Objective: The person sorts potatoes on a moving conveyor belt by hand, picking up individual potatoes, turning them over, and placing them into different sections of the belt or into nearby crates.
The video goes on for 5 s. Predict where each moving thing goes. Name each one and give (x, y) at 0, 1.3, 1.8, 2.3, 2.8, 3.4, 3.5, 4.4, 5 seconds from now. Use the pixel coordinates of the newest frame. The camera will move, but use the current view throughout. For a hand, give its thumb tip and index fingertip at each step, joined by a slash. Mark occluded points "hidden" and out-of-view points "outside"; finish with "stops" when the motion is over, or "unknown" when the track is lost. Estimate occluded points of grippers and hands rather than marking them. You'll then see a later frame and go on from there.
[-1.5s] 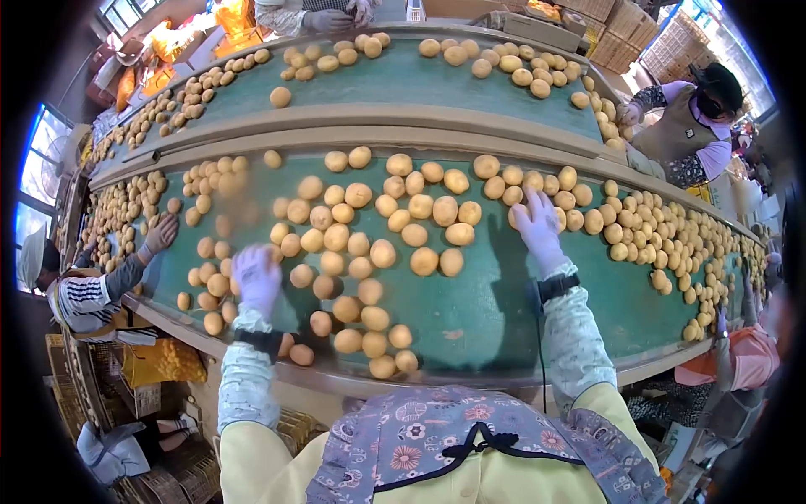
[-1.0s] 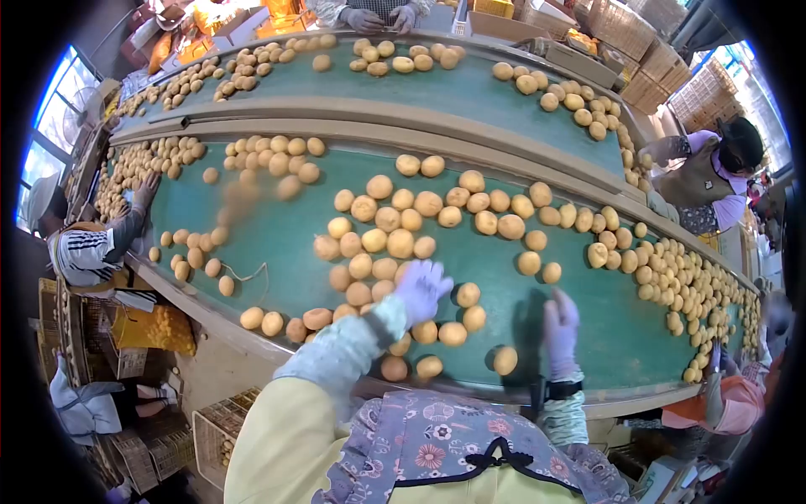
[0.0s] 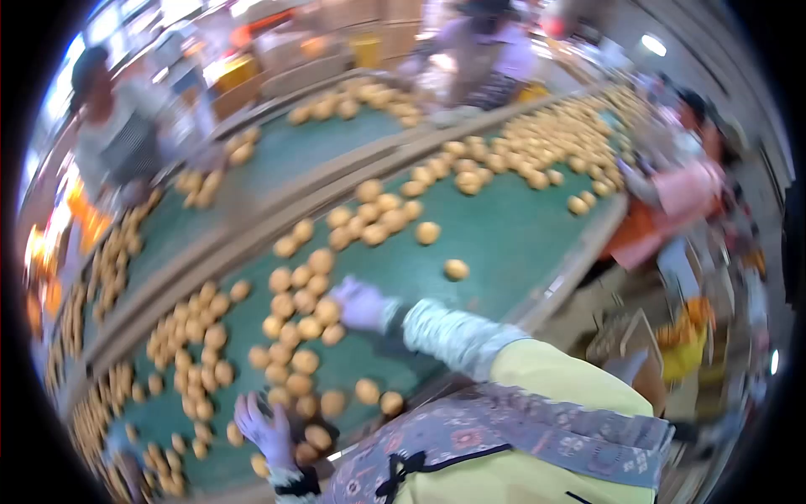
thin dry twig: (176, 456) (176, 456) (176, 456) (176, 456) (176, 456) (176, 456) (149, 449) hidden hidden
left hand: (284, 405)/(258, 389) (238, 475)/(215, 459) (243, 460)/(223, 434) (147, 374)/(135, 359) (223, 494)/(205, 470) (134, 466)/(127, 460) (134, 461)/(121, 451) unknown
right hand: (344, 307)/(339, 296) (292, 355)/(296, 323) (221, 327)/(217, 303) (219, 462)/(204, 444) (194, 395)/(188, 368) (199, 464)/(192, 444) (205, 469)/(198, 450) (169, 490)/(154, 453) (118, 411)/(114, 400)

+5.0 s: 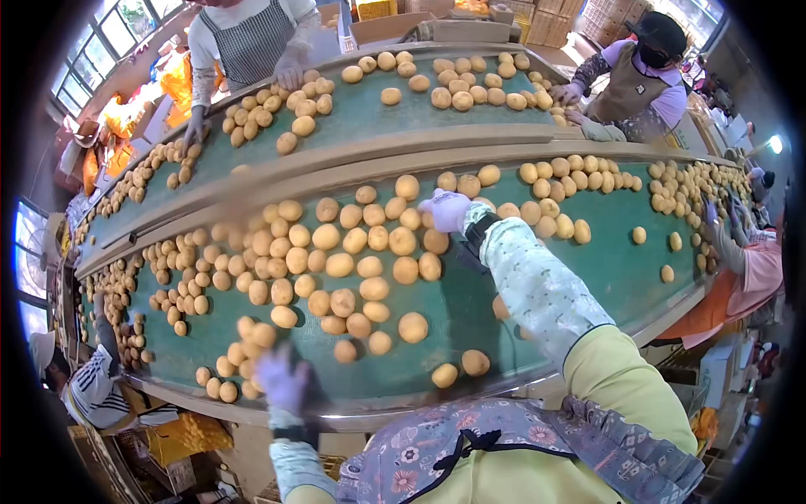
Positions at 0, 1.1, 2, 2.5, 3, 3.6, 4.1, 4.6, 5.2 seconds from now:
oval yellow potato: (431, 217) (475, 393) outside outside hidden hidden hidden hidden hidden
left hand: (304, 364)/(286, 344) (318, 342)/(316, 334) (345, 440)/(370, 418) (305, 433)/(320, 416) (203, 375)/(202, 359) (183, 382)/(182, 373) (148, 367)/(139, 354) (138, 365)/(132, 355) (132, 368)/(126, 352)
right hand: (435, 223)/(420, 208) (477, 399)/(501, 382) (487, 502)/outside outside (372, 405)/(394, 395) (176, 351)/(178, 330) (194, 305)/(200, 288) (142, 297)/(142, 282) (189, 284)/(196, 273)

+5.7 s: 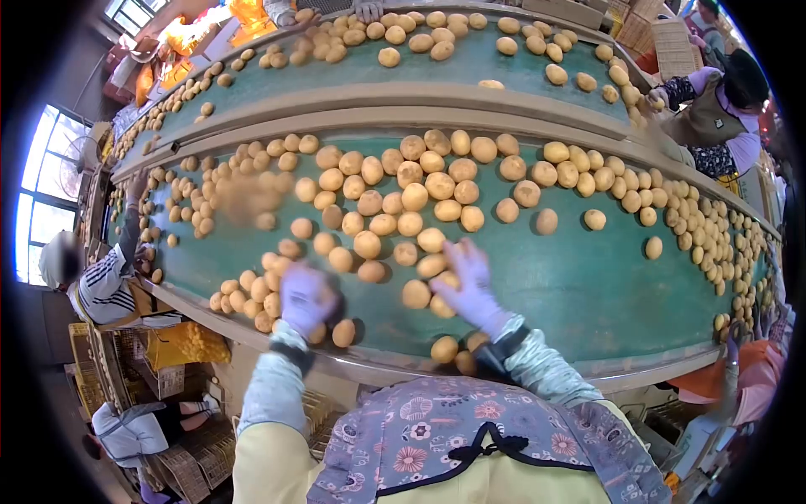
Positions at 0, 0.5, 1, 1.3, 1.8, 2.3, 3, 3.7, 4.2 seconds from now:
blemished yellow-brown potato: hidden hidden hidden hidden hidden (333, 215) (230, 303) outside hidden
left hand: (331, 293)/(323, 275) (407, 258)/(402, 207) (303, 331)/(306, 314) (221, 269)/(215, 258) (285, 231)/(284, 207) (204, 278)/(196, 259) (238, 304)/(241, 281) (183, 255)/(182, 239) (186, 299)/(186, 290)
right hand: (435, 284)/(448, 245) (453, 334)/(467, 289) (369, 298)/(373, 264) (445, 217)/(467, 192) (292, 297)/(296, 280) (324, 225)/(328, 205) (223, 310)/(241, 283) outside (283, 297)/(314, 298)

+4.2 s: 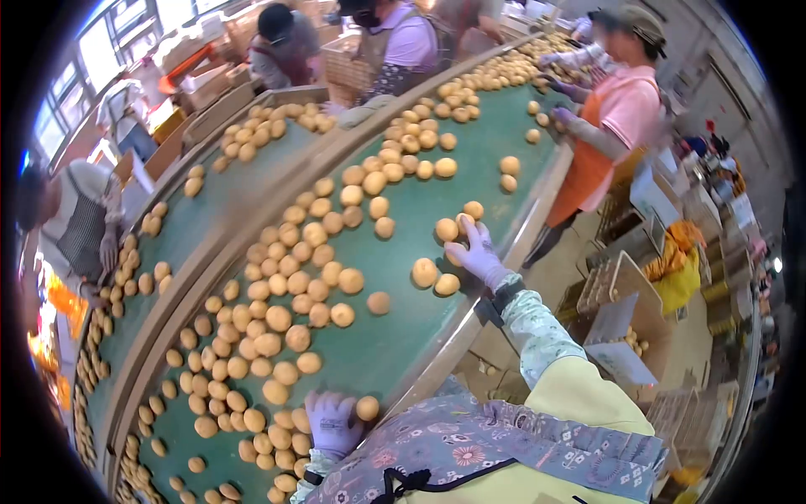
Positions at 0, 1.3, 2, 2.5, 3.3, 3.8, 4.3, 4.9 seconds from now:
yellow potato: hidden hidden (255, 436) (267, 503) hidden hidden hidden hidden
left hand: (360, 416)/(355, 398) (256, 449)/(249, 435) (249, 495)/(235, 481) outside/(245, 500) outside outside (147, 481)/(133, 468) outside
right hand: (447, 244)/(463, 215) (227, 326)/(224, 306) (242, 427)/(248, 421) (256, 492)/(261, 492) (342, 458)/(347, 441) (172, 482)/(159, 467) outside (151, 482)/(140, 465)

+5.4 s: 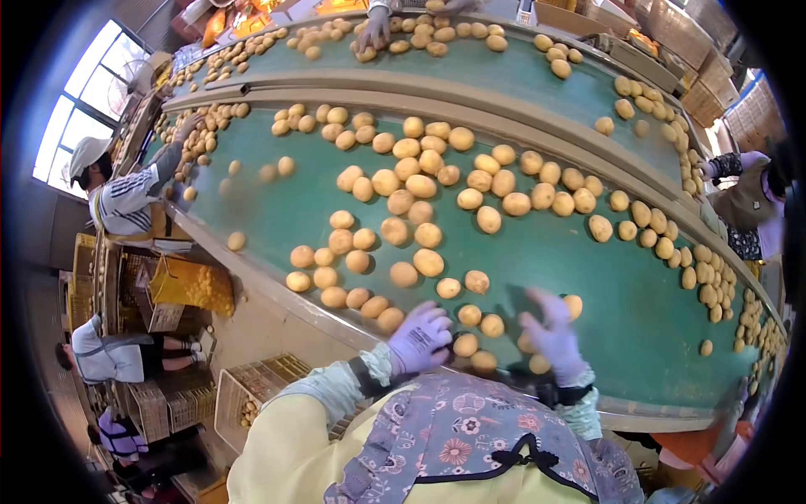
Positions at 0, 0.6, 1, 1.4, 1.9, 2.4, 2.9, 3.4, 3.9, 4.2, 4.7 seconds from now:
yellow potato with a small blemish: hidden hidden hidden hidden (328, 229) (297, 231) (276, 230) (320, 249) hidden hidden hidden
left hand: (440, 342)/(447, 329) (380, 203)/(374, 173) (375, 213)/(374, 176) (325, 275)/(325, 246) (258, 205)/(249, 187) (291, 237)/(298, 217) (256, 238)/(272, 208) (234, 209)/(237, 190) (217, 216)/(220, 202) (202, 172)/(201, 166) (218, 167)/(219, 150)
right hand: (521, 323)/(533, 289) (494, 334)/(544, 297) (507, 290)/(540, 262) (374, 260)/(403, 218) (386, 310)/(431, 268) (332, 251)/(351, 233) (268, 213)/(277, 205) (311, 234)/(321, 230) (265, 168)/(280, 152) (224, 160)/(231, 146) (230, 179)/(236, 167)

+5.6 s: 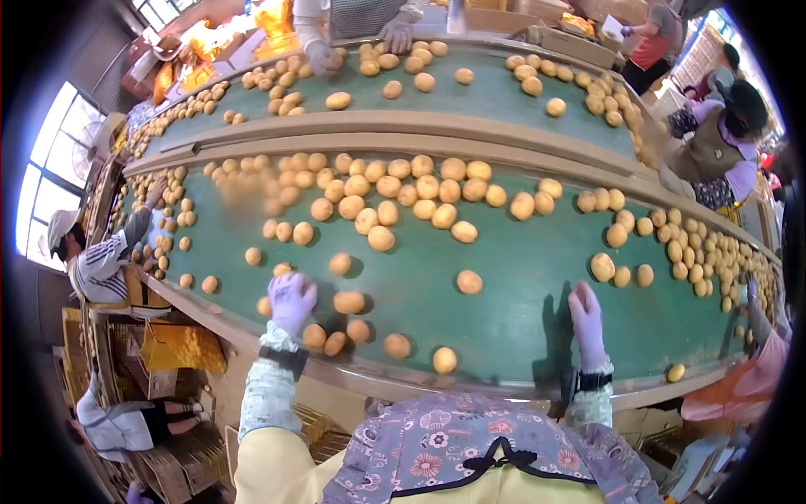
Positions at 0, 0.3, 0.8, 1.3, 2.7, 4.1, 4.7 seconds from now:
left hand: (314, 284)/(307, 285) (384, 180)/(370, 155) (318, 277)/(305, 242) (255, 290)/(253, 272) (199, 251)/(204, 247) (181, 202)/(181, 197) (172, 273)/(178, 250)
right hand: (569, 294)/(576, 280) (478, 337)/(482, 316) (465, 266)/(494, 244) (329, 293)/(337, 269) (226, 287)/(236, 271) (203, 265)/(214, 253) (169, 262)/(187, 253)

